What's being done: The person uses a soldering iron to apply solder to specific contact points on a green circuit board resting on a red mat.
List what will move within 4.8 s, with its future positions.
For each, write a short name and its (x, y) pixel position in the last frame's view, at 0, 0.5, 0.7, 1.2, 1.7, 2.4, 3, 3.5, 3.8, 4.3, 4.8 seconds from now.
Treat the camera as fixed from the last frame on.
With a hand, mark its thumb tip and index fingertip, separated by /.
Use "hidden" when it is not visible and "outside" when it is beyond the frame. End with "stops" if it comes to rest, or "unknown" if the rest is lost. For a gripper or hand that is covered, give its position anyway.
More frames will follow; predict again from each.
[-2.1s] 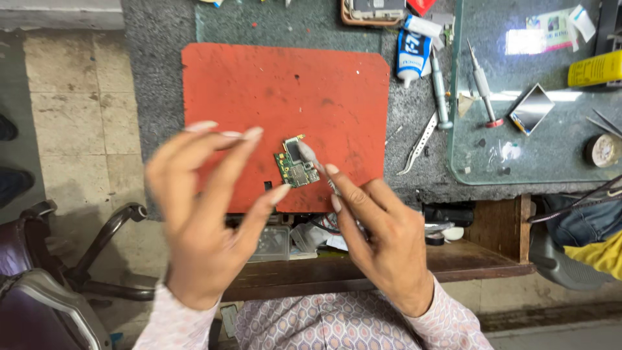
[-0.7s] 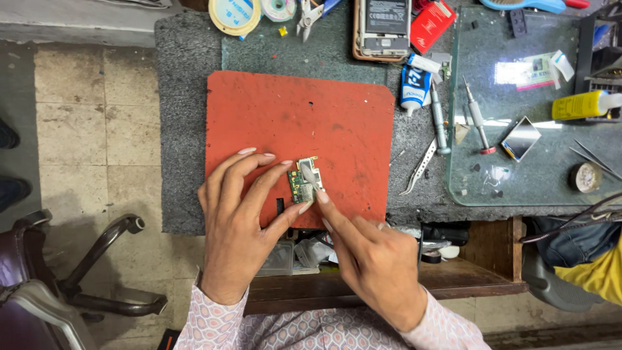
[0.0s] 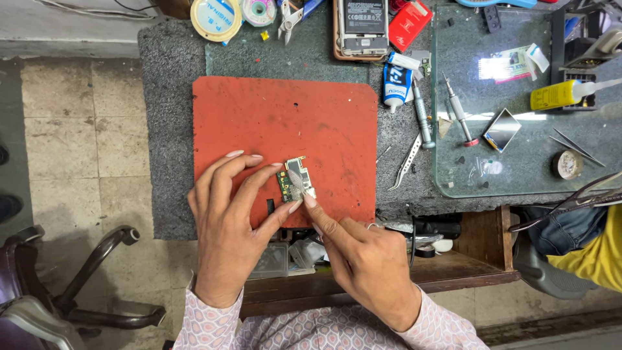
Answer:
white-grey toothbrush: (306, 197) (310, 190) (308, 182) (312, 191) (314, 195) (312, 185) (366, 171) (347, 152) (357, 149) (352, 210) (331, 213)
left hand: (295, 208)/(275, 168) (296, 208)/(277, 169) (297, 207)/(278, 168) (297, 206)/(276, 168) (298, 206)/(278, 169) (299, 206)/(278, 170) (296, 207)/(281, 167) (301, 209)/(284, 166) stops
right hand: (325, 234)/(308, 193) (326, 225)/(310, 188) (325, 220)/(311, 183) (326, 229)/(311, 190) (327, 230)/(315, 192) (326, 225)/(314, 188) (363, 192)/(364, 155) (360, 157)/(350, 143) (369, 153)/(362, 139) (366, 229)/(363, 198) (347, 249)/(340, 213)

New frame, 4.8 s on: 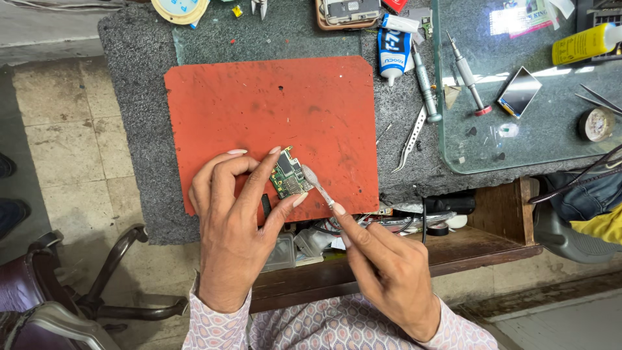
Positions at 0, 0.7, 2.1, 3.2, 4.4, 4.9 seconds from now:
white-grey toothbrush: (330, 202) (317, 185) (398, 111) stops
left hand: (300, 202)/(276, 154) (299, 201)/(275, 155) (302, 200)/(279, 155) (302, 202)/(276, 156) (297, 190)/(285, 167) (301, 193)/(288, 167)
right hand: (350, 239)/(338, 202) (340, 231)/(326, 193) outside unknown

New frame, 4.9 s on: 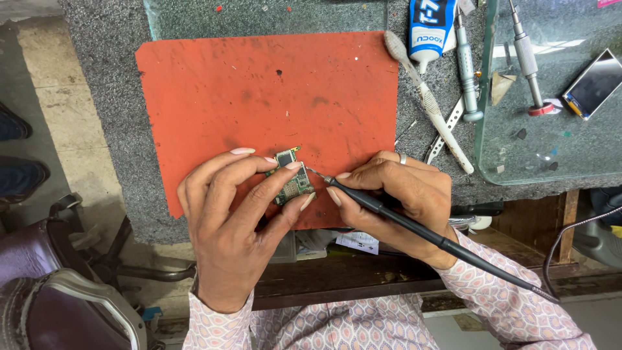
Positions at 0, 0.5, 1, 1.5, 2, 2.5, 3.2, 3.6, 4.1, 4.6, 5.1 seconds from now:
black soldering iron: (435, 239) (430, 239) (428, 241) (428, 236) (427, 237) (422, 237) (432, 232) (433, 225) (431, 227) (430, 226) (424, 226)
left hand: (306, 199)/(291, 170) (304, 202)/(291, 171) (306, 207)/(292, 175) (305, 207)/(292, 174) (305, 206)/(292, 174) (304, 205)/(291, 172) (303, 202)/(289, 165) (304, 195)/(292, 157) stops
right hand: (335, 190)/(353, 184) (336, 192)/(352, 184) (335, 193)/(351, 186) (335, 192)/(347, 182) (334, 192)/(347, 182) (335, 192)/(346, 185) (333, 184)/(346, 179) (334, 176)/(350, 172) (333, 177)/(348, 172) (333, 177)/(345, 171) (332, 180)/(343, 175)

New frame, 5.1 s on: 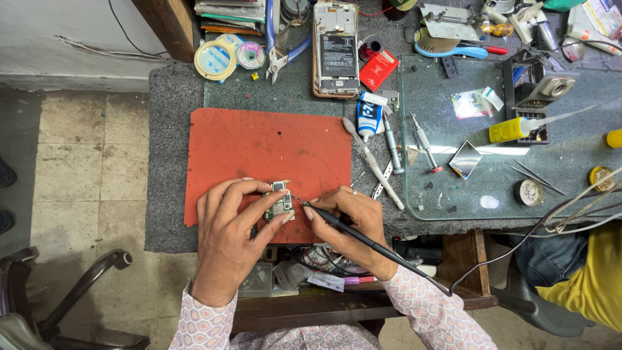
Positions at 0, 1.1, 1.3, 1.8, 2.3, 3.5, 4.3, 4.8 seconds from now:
black soldering iron: (370, 244) (371, 248) (371, 249) (367, 251) (377, 258) (372, 250) stops
right hand: (309, 212)/(317, 208) (309, 214)/(319, 214) (309, 214)/(319, 214) (309, 214)/(318, 216) (316, 217)/(324, 217) stops

